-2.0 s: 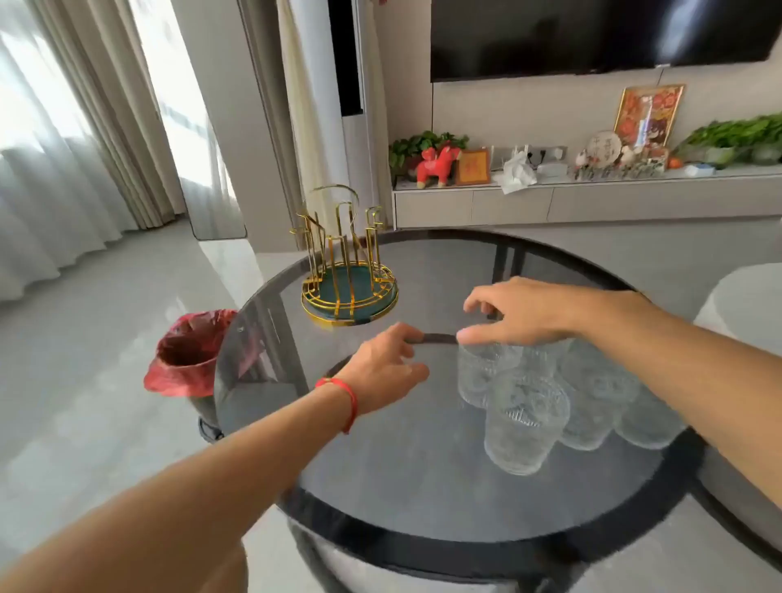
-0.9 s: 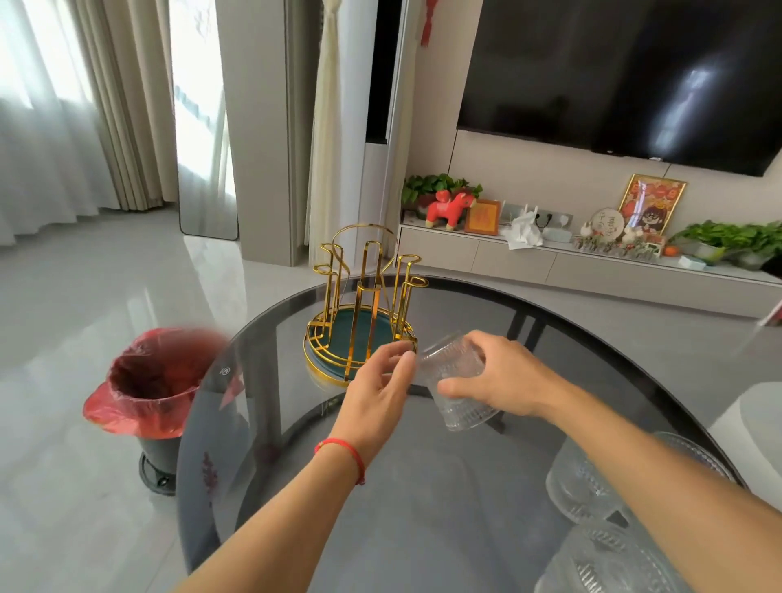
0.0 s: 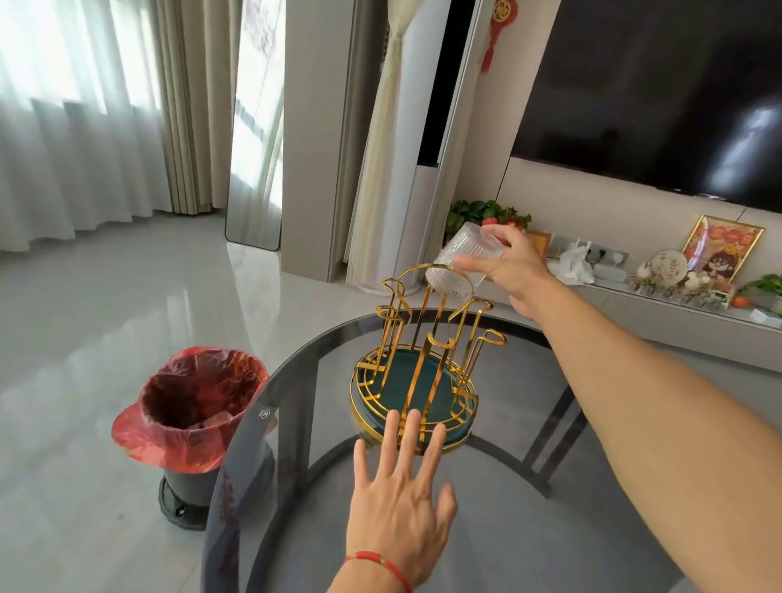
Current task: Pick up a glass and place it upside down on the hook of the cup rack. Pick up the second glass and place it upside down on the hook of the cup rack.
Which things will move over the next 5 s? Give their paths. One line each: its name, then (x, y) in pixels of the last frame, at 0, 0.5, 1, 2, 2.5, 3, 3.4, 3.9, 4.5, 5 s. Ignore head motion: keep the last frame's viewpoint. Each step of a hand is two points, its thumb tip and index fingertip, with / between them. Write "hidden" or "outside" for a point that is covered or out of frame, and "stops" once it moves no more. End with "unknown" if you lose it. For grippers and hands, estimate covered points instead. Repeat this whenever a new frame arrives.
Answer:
clear ribbed glass: (464, 259) (438, 302) stops
clear ribbed glass: hidden hidden hidden outside (545, 564) (571, 330) (425, 211) (389, 269) (381, 306) (381, 309)
left hand: (457, 481)/(445, 417) (452, 494)/(434, 452) (446, 478)/(441, 419) outside (597, 554)/(545, 501) (441, 492)/(440, 419) (439, 484)/(434, 415) stops
right hand: (454, 263)/(479, 231) (434, 328)/(432, 275) (469, 310)/(473, 265) outside outside/(541, 477) (541, 332)/(601, 270) (407, 202)/(454, 176) (373, 266)/(405, 240) (379, 291)/(408, 267) (366, 269)/(402, 260)

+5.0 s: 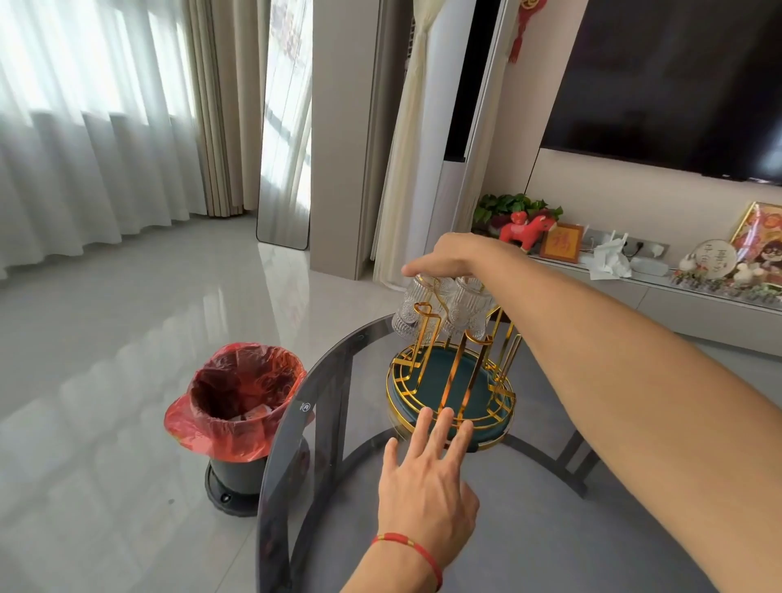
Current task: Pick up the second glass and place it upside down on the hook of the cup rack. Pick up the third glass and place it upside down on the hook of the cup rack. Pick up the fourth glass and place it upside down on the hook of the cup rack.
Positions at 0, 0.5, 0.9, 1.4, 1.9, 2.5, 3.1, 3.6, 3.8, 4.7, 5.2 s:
clear ribbed glass: outside outside outside (674, 550) (607, 473) (541, 289) (511, 327) (518, 331) stops
clear ribbed glass: outside outside outside outside outside outside outside outside outside outside (631, 527)
left hand: (473, 477)/(471, 410) (474, 481)/(471, 413) (574, 559)/(579, 480) (603, 506)/(599, 522) (521, 442)/(515, 425) (475, 478)/(465, 406) (471, 477)/(462, 407) (500, 506)/(503, 443) outside outside (589, 452)/(589, 466)
right hand: (402, 266)/(436, 257) (589, 373)/(585, 362) outside/(743, 525) (682, 591)/(679, 485) (557, 460)/(581, 386) (516, 278)/(559, 249) (496, 328)/(513, 280) (768, 456)/(717, 411) outside outside (637, 537)/(643, 489)

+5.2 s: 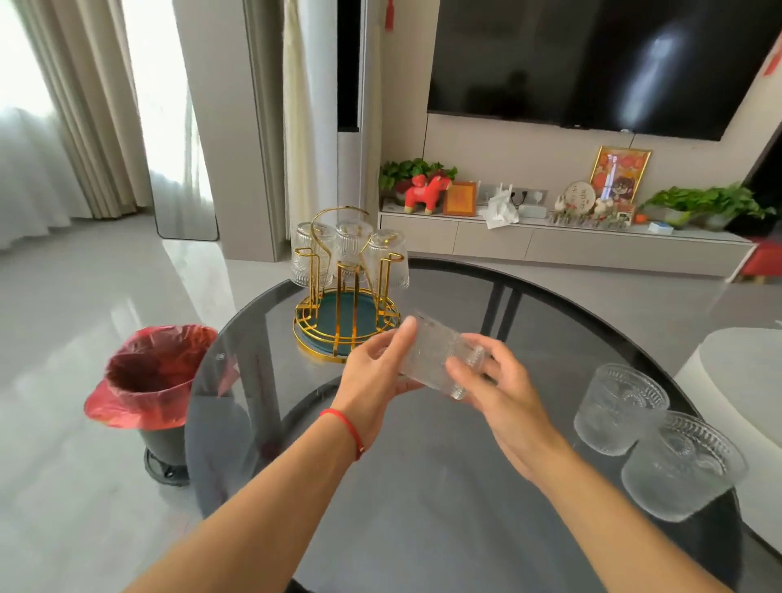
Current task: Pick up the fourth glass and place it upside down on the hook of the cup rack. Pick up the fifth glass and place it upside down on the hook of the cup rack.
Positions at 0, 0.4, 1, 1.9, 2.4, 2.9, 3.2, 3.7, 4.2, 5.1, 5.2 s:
clear ribbed glass: (440, 356) (353, 224) (305, 262) (305, 276) stops
clear ribbed glass: (682, 465) (682, 465) (682, 465) (682, 465) (682, 465) (686, 477) (600, 488) (478, 379) (449, 294) (383, 278) (381, 279)
left hand: (410, 315)/(423, 332) (380, 381)/(371, 336) (375, 378)/(364, 329) (402, 383)/(390, 333) (517, 461)/(517, 401) (549, 495)/(554, 446) (590, 539)/(563, 420) (491, 395)/(451, 347) (394, 370)/(379, 331) (380, 375)/(365, 332) (380, 376)/(364, 331)
right hand: (444, 361)/(454, 336) (351, 216)/(380, 185) (292, 244)/(315, 215) (421, 310)/(417, 289) (617, 392)/(620, 373) (642, 476)/(683, 436) (576, 519)/(573, 428) (503, 389)/(477, 385) (471, 291)/(475, 290) (368, 269)/(389, 237) (369, 267)/(387, 237)

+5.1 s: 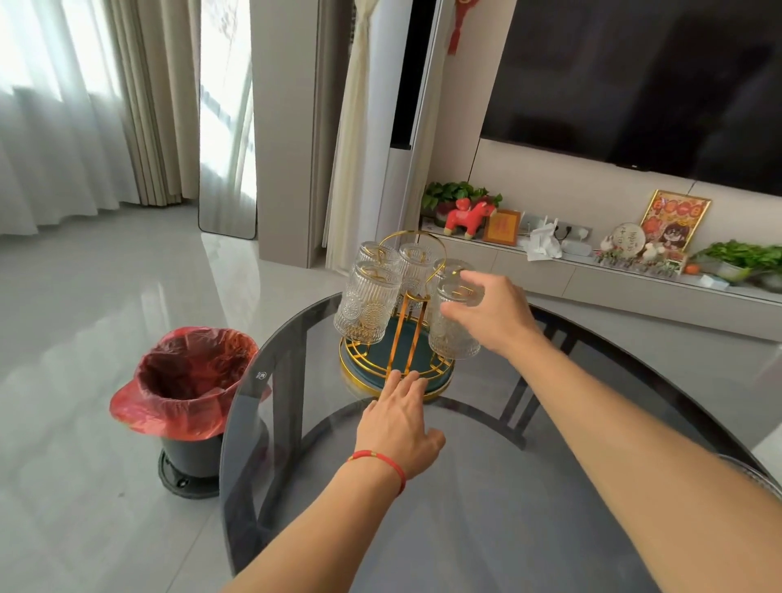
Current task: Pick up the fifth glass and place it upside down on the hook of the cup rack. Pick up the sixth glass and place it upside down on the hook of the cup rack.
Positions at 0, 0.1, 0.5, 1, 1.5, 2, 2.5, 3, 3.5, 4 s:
clear ribbed glass: (751, 477) (751, 477) (751, 477) (751, 477) (718, 509) (632, 508) (549, 461) (467, 315) (443, 277) (412, 306)
left hand: (438, 425)/(423, 371) (438, 426)/(422, 370) (439, 429)/(422, 372) (491, 463)/(490, 403) (589, 518)/(592, 451) (660, 523)/(585, 432) (511, 392)/(501, 399) (410, 428)/(413, 383) (407, 432)/(408, 376) (409, 429)/(408, 378)
right hand: (440, 304)/(462, 271) (440, 302)/(460, 271) (438, 314)/(460, 267) (560, 480)/(550, 437) (688, 520)/(737, 493) (602, 553)/(611, 471) (561, 480)/(560, 442) (456, 300)/(485, 258) (433, 252)/(457, 223) (396, 283)/(417, 256)

